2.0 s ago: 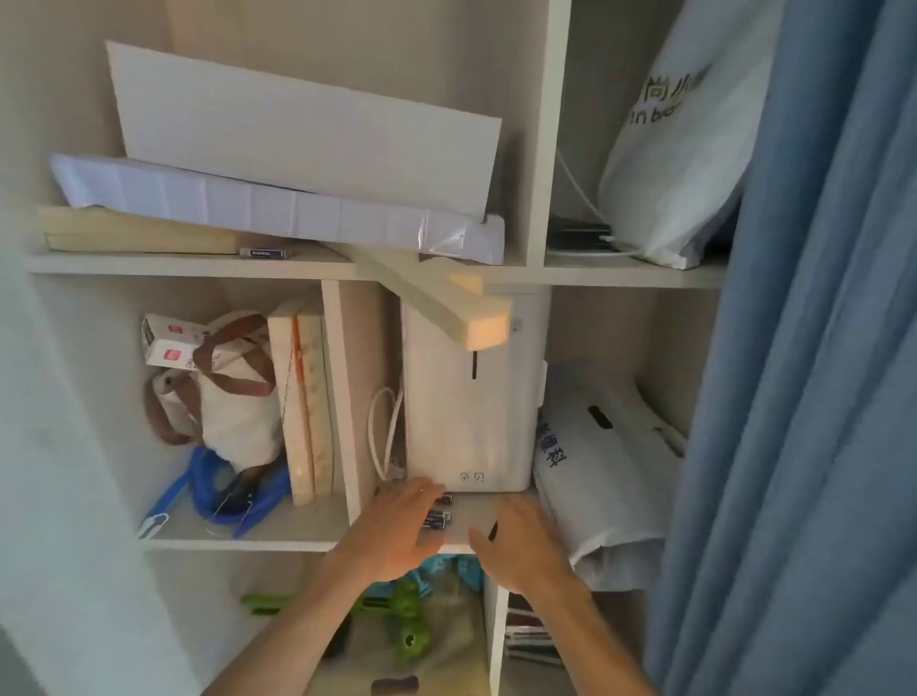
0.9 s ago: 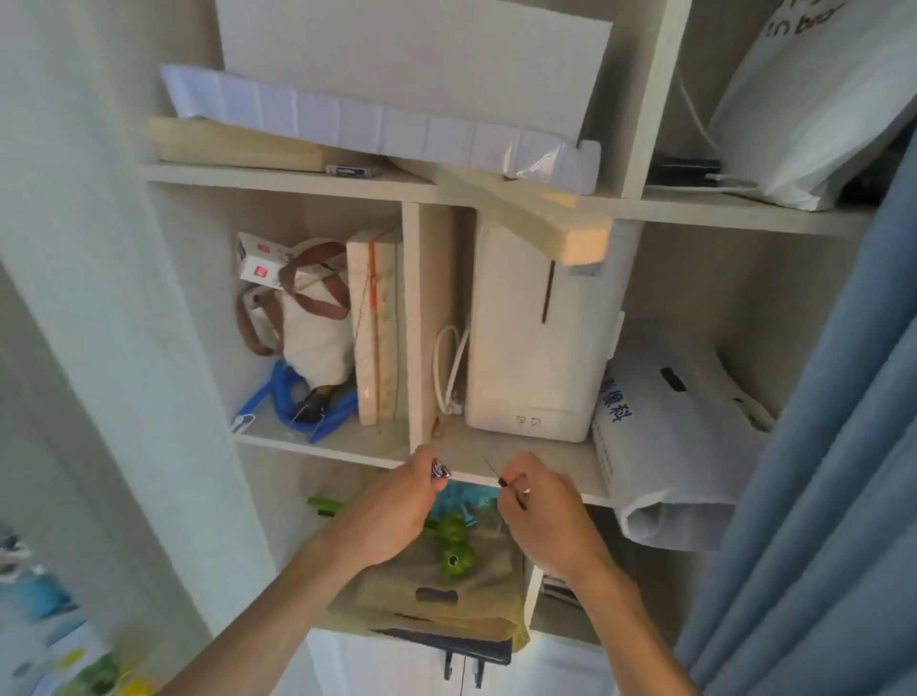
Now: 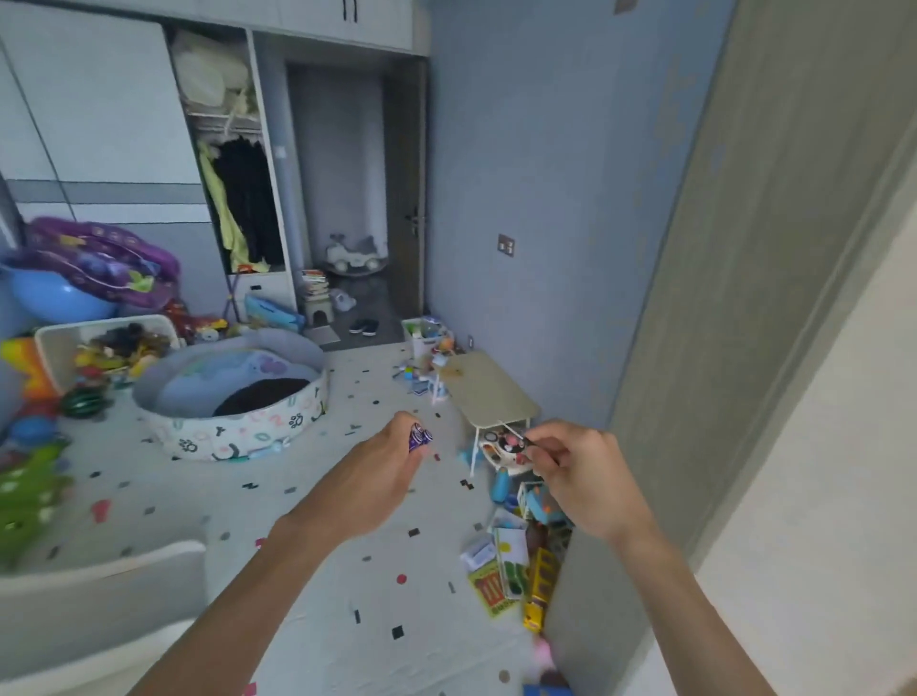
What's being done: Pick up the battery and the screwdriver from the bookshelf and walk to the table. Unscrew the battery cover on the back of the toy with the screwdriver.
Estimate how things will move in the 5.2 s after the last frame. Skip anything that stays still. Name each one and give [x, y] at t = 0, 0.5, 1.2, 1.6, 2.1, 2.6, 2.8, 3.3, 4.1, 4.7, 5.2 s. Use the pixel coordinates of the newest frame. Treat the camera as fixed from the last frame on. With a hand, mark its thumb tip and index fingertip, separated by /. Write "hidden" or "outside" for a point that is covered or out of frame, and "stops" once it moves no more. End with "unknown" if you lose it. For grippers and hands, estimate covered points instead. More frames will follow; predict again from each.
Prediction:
small black screwdriver: [526, 441] [411, 333] [364, 254] [378, 239] [419, 234] [458, 262] [468, 282] [475, 354] [477, 371] [474, 366] [453, 353]
dark blue battery: [418, 436] [350, 337] [331, 255] [351, 236] [401, 226] [450, 251] [460, 275] [468, 354] [467, 364] [461, 358] [461, 358]
left hand: [422, 442]/[412, 446] [354, 339]/[347, 342] [333, 253]/[328, 256] [352, 236]/[350, 238] [401, 226]/[399, 227] [449, 251]/[450, 252] [459, 275]/[460, 276] [466, 354]/[467, 354] [465, 365]/[475, 365] [459, 349]/[468, 352] [440, 361]/[447, 362]
right hand: [537, 451]/[525, 445] [418, 339]/[411, 337] [366, 257]/[364, 257] [381, 241]/[378, 242] [420, 236]/[417, 237] [457, 261]/[457, 262] [466, 282]/[467, 282] [474, 354]/[474, 353] [476, 372]/[476, 371] [473, 368]/[472, 366] [453, 354]/[453, 353]

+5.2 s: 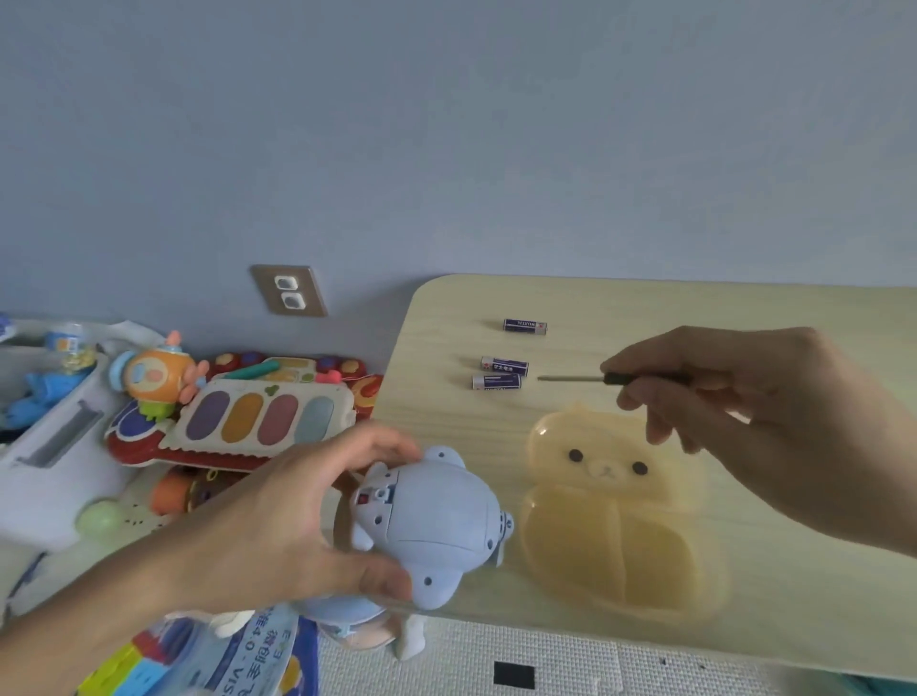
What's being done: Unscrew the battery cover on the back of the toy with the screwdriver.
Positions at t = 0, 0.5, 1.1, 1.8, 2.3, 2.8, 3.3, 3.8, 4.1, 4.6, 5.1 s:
small black screwdriver: [613, 379] [507, 497] [472, 501] [497, 464] [509, 464] [516, 487] [516, 485] [515, 492] [709, 390] [752, 475] [752, 479]
light blue airplane toy: [434, 522] [433, 521] [425, 527] [442, 511] [450, 504] [454, 505] [452, 502] [454, 503] [454, 493] stops
light blue battery cover: [444, 509] [459, 520] [450, 529] [466, 512] [475, 506] [480, 508] [478, 505] [480, 506] [479, 490] [489, 490] [488, 496]
left hand: [404, 508]/[437, 463] [430, 568]/[445, 457] [431, 582]/[442, 462] [450, 564]/[456, 455] [457, 551]/[462, 449] [462, 557]/[463, 455] [460, 554]/[461, 454] [462, 553]/[463, 453] [456, 544]/[456, 437] [450, 536]/[449, 427] [461, 528]/[457, 427]
right hand: [648, 381]/[609, 380] [531, 537]/[512, 511] [486, 510]/[514, 486] [560, 441]/[529, 449] [547, 438]/[547, 457] [543, 455]/[540, 465] [531, 460]/[530, 490] [529, 479]/[556, 530] [731, 381]/[723, 409] [765, 488]/[763, 486] [529, 548]/[492, 456]

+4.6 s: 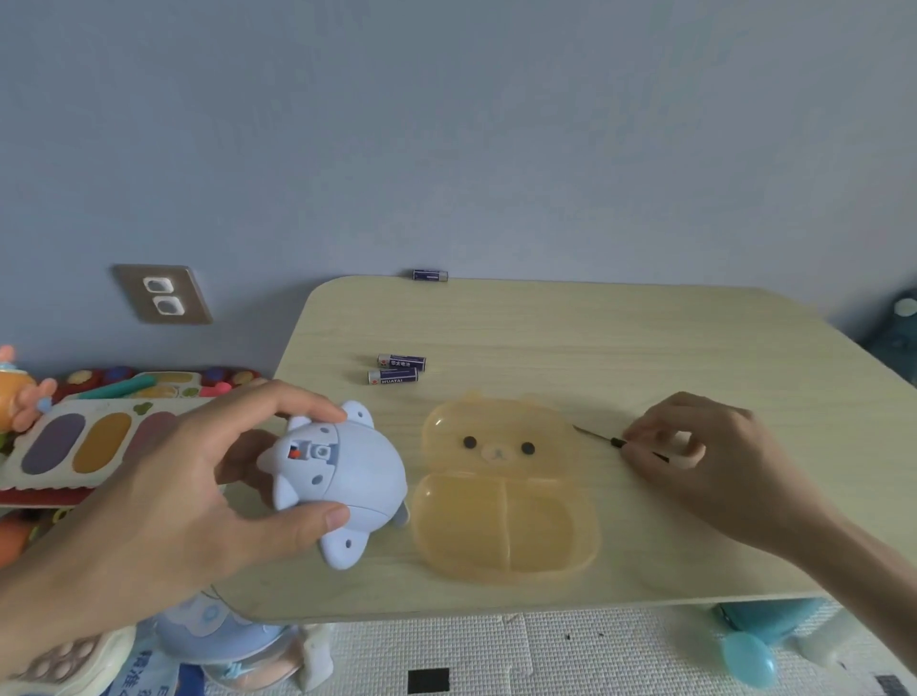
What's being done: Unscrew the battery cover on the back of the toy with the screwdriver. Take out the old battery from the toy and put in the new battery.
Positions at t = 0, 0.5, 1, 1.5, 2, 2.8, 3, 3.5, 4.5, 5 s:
light blue airplane toy: [341, 479] [342, 479] [341, 487] [316, 478] [321, 472] [321, 430] [345, 414] [403, 390] [377, 386] [524, 345]
light blue battery cover: [365, 471] [370, 477] [366, 483] [357, 447] [634, 339] [649, 381] stops
orange HUATAI battery: hidden hidden hidden hidden [336, 445] [330, 394] [343, 377] [398, 362] [359, 348] [472, 471]
orange HUATAI battery: hidden hidden hidden hidden [333, 469] [330, 422] [350, 404] [412, 381] [390, 368] [526, 340]
orange HUATAI battery: hidden hidden hidden [330, 496] [330, 492] [325, 450] [349, 433] [406, 405] [357, 406] [518, 359]
left hand: [334, 530]/[334, 420] [347, 521]/[343, 418] [340, 519]/[350, 419] [317, 511]/[330, 415] [307, 514]/[311, 428] [285, 495]/[286, 382] [308, 487]/[295, 367] [427, 455]/[452, 363] [372, 336]/[369, 316] [475, 494]/[487, 456]
right hand: [634, 455]/[631, 454] [411, 526]/[374, 440] [361, 524]/[309, 456] [352, 489]/[342, 412] [618, 387]/[623, 320] [393, 543]/[391, 372] [388, 492]/[361, 359] [446, 395]/[413, 333] [391, 383]/[370, 355] [557, 347]/[539, 306]

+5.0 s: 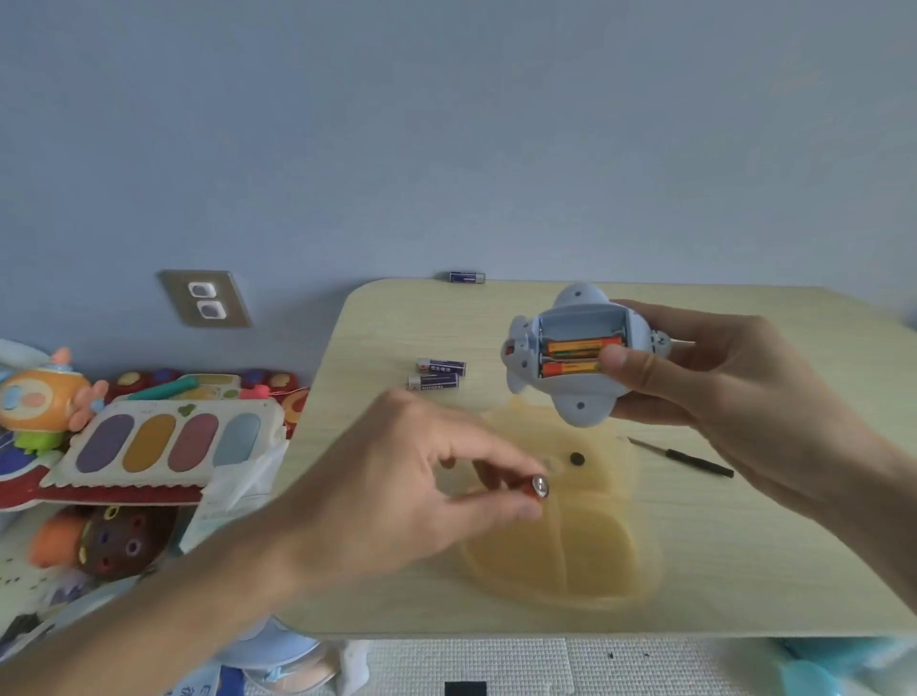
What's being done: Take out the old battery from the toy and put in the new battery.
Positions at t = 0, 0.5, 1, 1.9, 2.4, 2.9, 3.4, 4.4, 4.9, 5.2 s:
light blue airplane toy: [580, 352] [599, 367] [523, 391] [418, 436] [410, 420] [411, 437] [415, 416] [425, 394] [468, 387] [463, 422]
orange HUATAI battery: [527, 487] [518, 514] [517, 503] stops
orange HUATAI battery: [582, 346] [600, 359] [532, 383] [437, 428] [435, 412] [439, 424] [432, 395] [517, 522] stops
orange HUATAI battery: [573, 366] [591, 380] [528, 411] [431, 453] [425, 434] [426, 453] [427, 433] [431, 411] [468, 406] [447, 440]
left hand: [529, 511]/[540, 470] [554, 535]/[552, 494] [509, 466]/[515, 313] [399, 483]/[442, 347] [386, 468]/[428, 328] [398, 480]/[448, 364] [418, 466]/[439, 336] [400, 444]/[430, 313] [459, 461]/[481, 360] [489, 525]/[497, 450]
right hand: [619, 354]/[595, 310] [641, 376]/[610, 331] [583, 402]/[527, 346] [435, 512]/[394, 414] [445, 504]/[389, 393] [434, 529]/[397, 415] [431, 410]/[438, 406] [512, 461]/[514, 345] [518, 436]/[491, 311] [490, 464]/[454, 348]

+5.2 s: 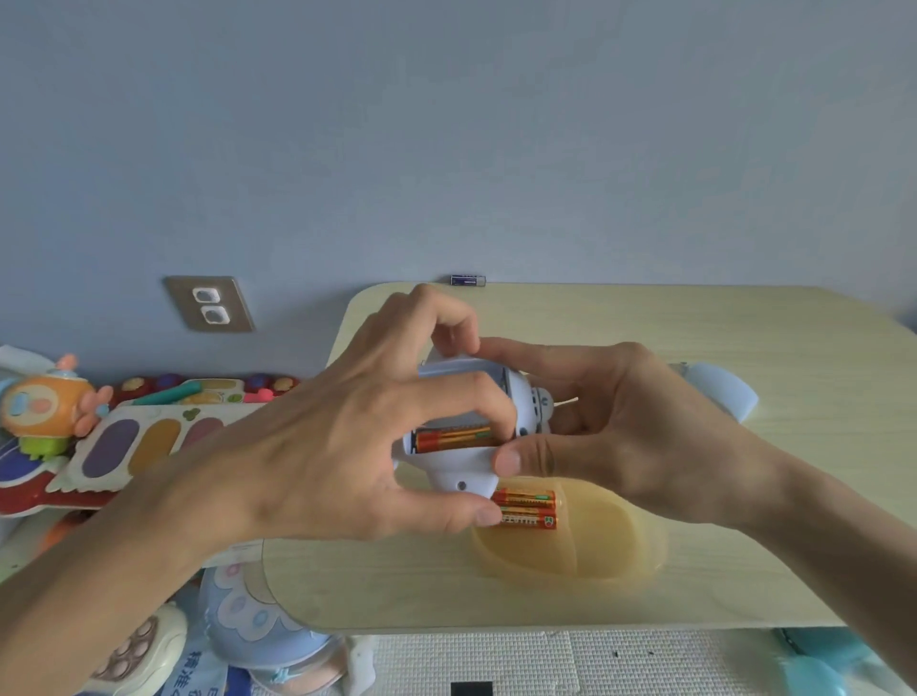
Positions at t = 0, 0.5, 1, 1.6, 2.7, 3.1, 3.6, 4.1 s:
light blue airplane toy: [470, 419] [473, 431] [463, 409] [472, 387] [621, 326] [604, 342] [586, 346] [562, 379]
dark blue battery: [467, 280] [467, 280] [467, 280] [467, 280] [467, 280] [477, 280] [445, 297] [566, 329]
orange HUATAI battery: [454, 438] [440, 441] [439, 429] [437, 415] [522, 540] stops
left hand: [497, 519]/[504, 445] [512, 517]/[479, 433] [484, 425]/[493, 388] [479, 422]/[489, 421] [524, 379]/[523, 368] [470, 290]/[467, 289] [452, 286]/[460, 284] [551, 333]/[546, 309]
right hand: [497, 459]/[461, 348] [478, 469]/[445, 368] [482, 467]/[452, 343] [466, 453]/[461, 323] [646, 358]/[649, 279] [632, 379]/[630, 297] [622, 392]/[613, 304] [608, 422]/[586, 320]

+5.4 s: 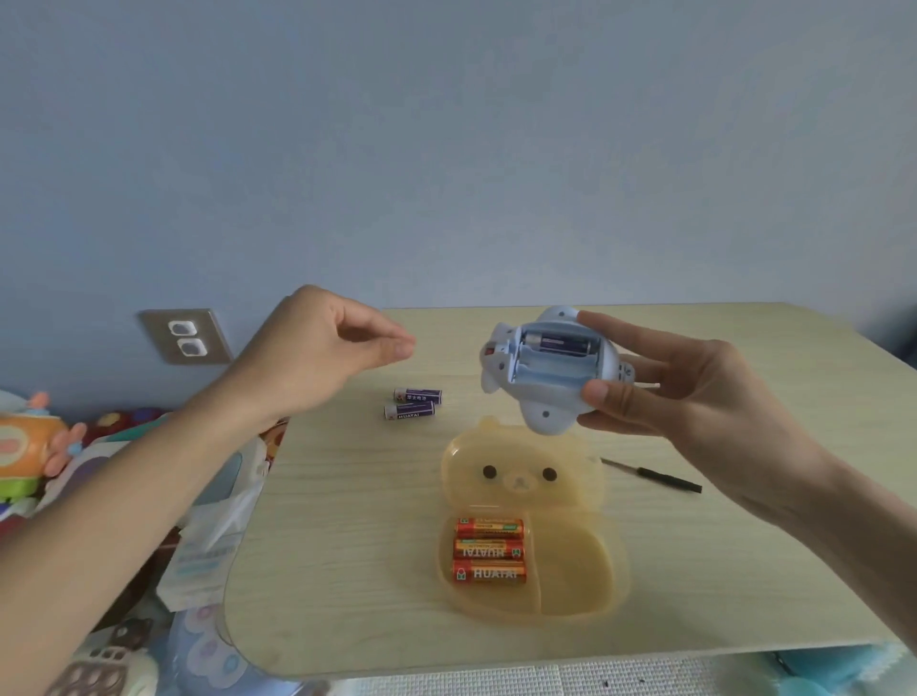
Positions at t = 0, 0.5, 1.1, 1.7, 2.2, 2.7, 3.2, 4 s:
light blue airplane toy: [553, 366] [545, 374] [539, 396] [521, 425] [526, 425] [522, 434] [525, 417] [534, 390]
dark blue battery: [560, 344] [553, 351] [544, 371] hidden hidden hidden [537, 388] [540, 366]
dark blue battery: [418, 396] [427, 387] [432, 302] [534, 373] [527, 394] [525, 409] [537, 410] [539, 386]
left hand: [415, 346]/[417, 340] [416, 385]/[423, 379] [417, 298]/[444, 306] [546, 390]/[551, 368] [513, 409]/[538, 372] [528, 411]/[556, 387] [519, 400]/[529, 395] [412, 402]/[416, 399]
right hand: [596, 395]/[581, 317] [595, 398]/[578, 325] [591, 421]/[567, 347] [566, 440]/[543, 360] [555, 443]/[539, 360] [559, 439]/[536, 364] [558, 425]/[545, 360] [576, 410]/[564, 343]

